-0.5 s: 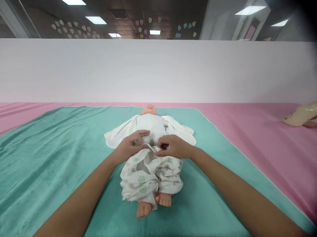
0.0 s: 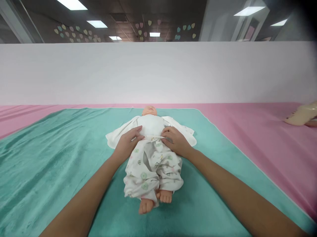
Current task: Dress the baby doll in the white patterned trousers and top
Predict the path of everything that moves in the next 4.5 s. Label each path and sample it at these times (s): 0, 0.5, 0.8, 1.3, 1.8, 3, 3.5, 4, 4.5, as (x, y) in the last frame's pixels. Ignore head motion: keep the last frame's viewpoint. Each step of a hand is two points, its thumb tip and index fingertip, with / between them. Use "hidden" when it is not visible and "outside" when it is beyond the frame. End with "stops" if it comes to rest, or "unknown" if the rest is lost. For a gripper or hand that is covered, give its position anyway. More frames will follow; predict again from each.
white patterned baby trousers: (154, 167) (153, 159) (154, 161) (152, 165) (156, 155) (156, 155) (154, 157) (158, 164) (158, 163)
left hand: (143, 136)/(142, 140) (145, 125)/(141, 129) (139, 130)/(142, 134) (141, 132)/(138, 134) (139, 128)/(139, 130) (143, 138)/(141, 139) (141, 137)/(136, 137) (138, 132)/(140, 130) (140, 131)/(139, 133)
right hand: (163, 140)/(161, 141) (162, 123)/(160, 124) (163, 126)/(164, 128) (150, 128)/(155, 128) (157, 116)/(157, 119) (167, 129)/(165, 132) (165, 131)/(165, 130) (165, 127)/(165, 127) (158, 118)/(159, 123)

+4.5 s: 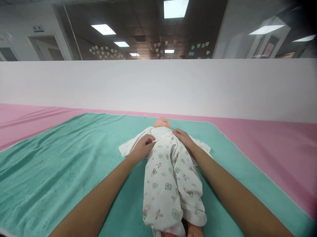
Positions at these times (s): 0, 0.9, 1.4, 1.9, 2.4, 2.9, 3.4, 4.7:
white patterned baby trousers: (171, 179) (169, 177) (167, 180) (169, 176) (169, 175) (170, 171) stops
left hand: (155, 142)/(153, 144) (152, 140)/(154, 136) (152, 135)/(150, 137) (150, 142)/(144, 146) (149, 138)/(148, 141) (150, 134)/(148, 135) (148, 136)/(148, 139) (151, 137)/(156, 133)
right hand: (173, 131)/(173, 135) (153, 134)/(158, 134) (153, 130)/(157, 132) (160, 128)/(163, 130) (164, 131)/(167, 134) (167, 127)/(168, 129) (178, 141)/(177, 144) (170, 132)/(171, 132)

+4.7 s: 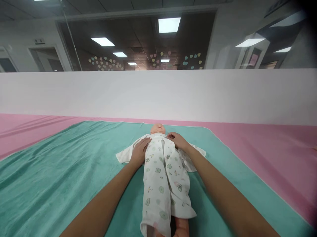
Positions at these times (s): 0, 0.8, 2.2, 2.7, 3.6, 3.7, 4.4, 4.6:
white patterned baby trousers: (166, 179) (166, 180) (168, 179) (169, 191) stops
left hand: (148, 144)/(153, 140) (149, 148)/(150, 139) (140, 231)/(151, 216) outside (198, 231)/(196, 221) (193, 225)/(192, 220) outside outside
right hand: (167, 138)/(167, 139) (161, 133)/(161, 135) outside outside (206, 226)/(201, 222) (204, 234)/(199, 226) outside outside

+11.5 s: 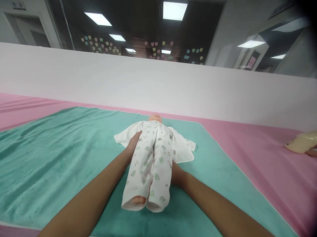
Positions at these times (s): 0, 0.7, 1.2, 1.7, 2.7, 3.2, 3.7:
white patterned baby trousers: (151, 165) (148, 175) stops
white patterned baby top: (158, 136) (156, 139) (157, 139) (156, 139) (150, 135) (152, 138) (150, 138)
left hand: (143, 130)/(147, 133) (122, 136)/(116, 137) (117, 134)/(116, 130) (116, 129)/(118, 126) (128, 130)/(132, 128) (156, 150)/(162, 149) (152, 148)/(161, 146)
right hand: (151, 167)/(149, 164) (181, 152)/(180, 154) (189, 151)/(194, 154) (189, 152)/(193, 155) (153, 153)/(152, 155) (157, 128)/(157, 129) (153, 122)/(155, 124)

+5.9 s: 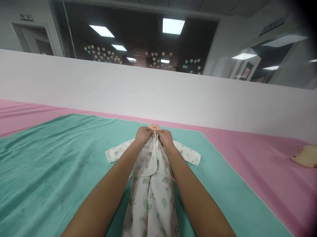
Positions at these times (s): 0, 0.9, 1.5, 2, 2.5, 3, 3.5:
left hand: (153, 131)/(153, 135) (157, 136)/(157, 138) (154, 136)/(155, 131) (155, 136)/(155, 133) (153, 137)/(156, 135) (157, 141)/(156, 144) (158, 139)/(154, 143)
right hand: (157, 131)/(157, 135) (158, 140)/(153, 139) (160, 141)/(155, 139) (161, 141)/(156, 139) (155, 143)/(159, 139) (161, 143)/(162, 145) (159, 139)/(159, 143)

